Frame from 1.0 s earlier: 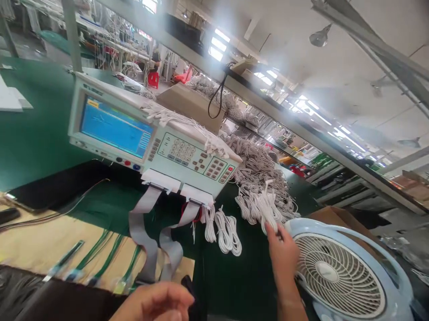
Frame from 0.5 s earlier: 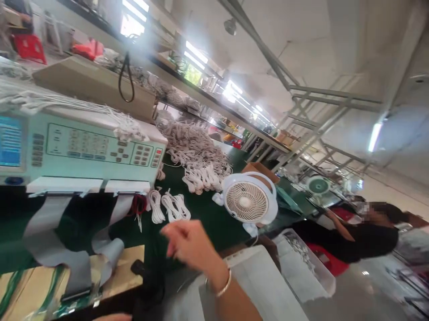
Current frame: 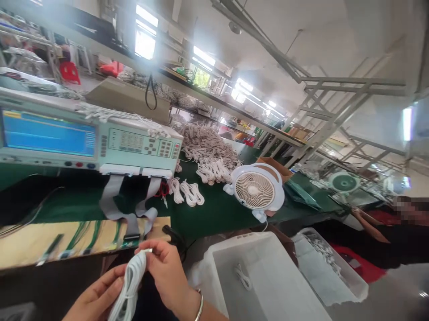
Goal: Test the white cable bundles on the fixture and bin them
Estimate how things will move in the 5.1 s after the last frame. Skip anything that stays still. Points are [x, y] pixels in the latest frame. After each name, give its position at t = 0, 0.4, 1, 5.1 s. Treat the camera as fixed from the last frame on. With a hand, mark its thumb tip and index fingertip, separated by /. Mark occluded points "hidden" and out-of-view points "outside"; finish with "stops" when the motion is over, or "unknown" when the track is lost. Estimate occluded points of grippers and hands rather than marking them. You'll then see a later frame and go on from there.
white coiled cable bundle: [129, 287] [134, 293] [141, 267] hidden
left hand: [126, 279]/[131, 267] [130, 267]/[134, 267] [132, 246]/[129, 254] unknown
right hand: [143, 252]/[140, 245] [139, 267]/[135, 275] [140, 244]/[136, 244] unknown

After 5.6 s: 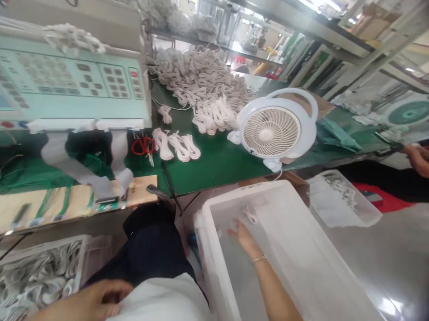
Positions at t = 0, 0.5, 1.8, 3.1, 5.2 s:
white coiled cable bundle: hidden [214, 231] [129, 226] [143, 221] [133, 198]
white coiled cable bundle: hidden [232, 255] [121, 238] [134, 230] hidden
left hand: [124, 301]/[135, 292] [135, 281]/[125, 297] [105, 243]/[107, 218] [96, 211]/[100, 216] [88, 226]/[103, 214]
right hand: [232, 222]/[235, 221] [241, 243]/[238, 241] [101, 230]/[115, 229] [121, 207]/[127, 203] unknown

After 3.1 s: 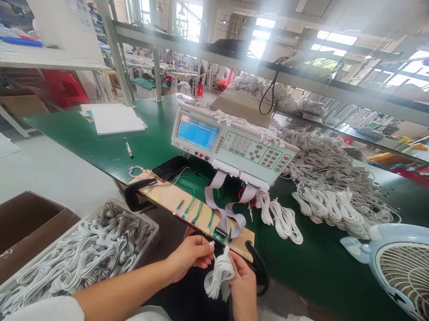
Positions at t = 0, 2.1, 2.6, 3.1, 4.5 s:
white coiled cable bundle: [217, 276] [220, 245] hidden hidden hidden
white coiled cable bundle: [226, 291] hidden hidden [186, 262] [214, 290]
left hand: [215, 247]/[209, 250] [208, 258]/[213, 252] unknown

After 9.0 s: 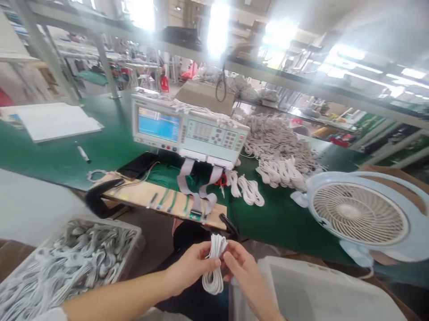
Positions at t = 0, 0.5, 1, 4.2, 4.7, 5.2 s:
white coiled cable bundle: [214, 264] [197, 245] [202, 245] hidden hidden hidden
left hand: [224, 262]/[229, 249] [193, 255]/[197, 232] [194, 225]/[198, 231] unknown
right hand: [225, 250]/[221, 245] [197, 230]/[196, 227] [202, 227]/[200, 225] [297, 291]/[296, 294] unknown

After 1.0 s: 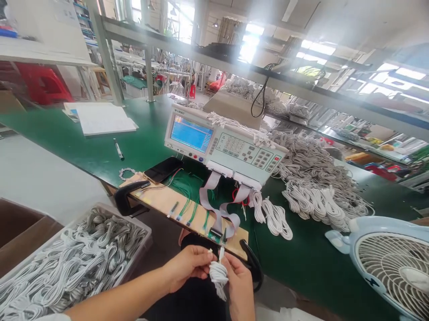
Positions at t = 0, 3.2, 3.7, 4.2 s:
right hand: [221, 256]/[217, 250] outside unknown

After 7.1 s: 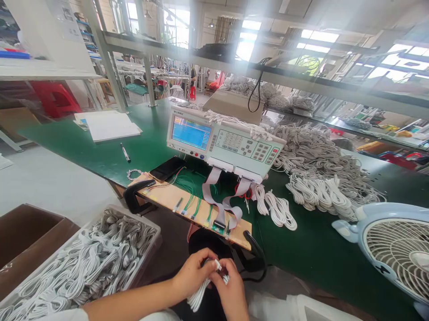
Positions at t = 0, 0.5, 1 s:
white coiled cable bundle: [203, 285] [227, 275] [228, 266]
white coiled cable bundle: [226, 279] [227, 298] [218, 280]
left hand: [217, 262]/[217, 263] [219, 247]/[213, 251] [215, 240]/[209, 242]
right hand: [213, 269]/[215, 268] [226, 255]/[225, 250] [227, 243]/[224, 242]

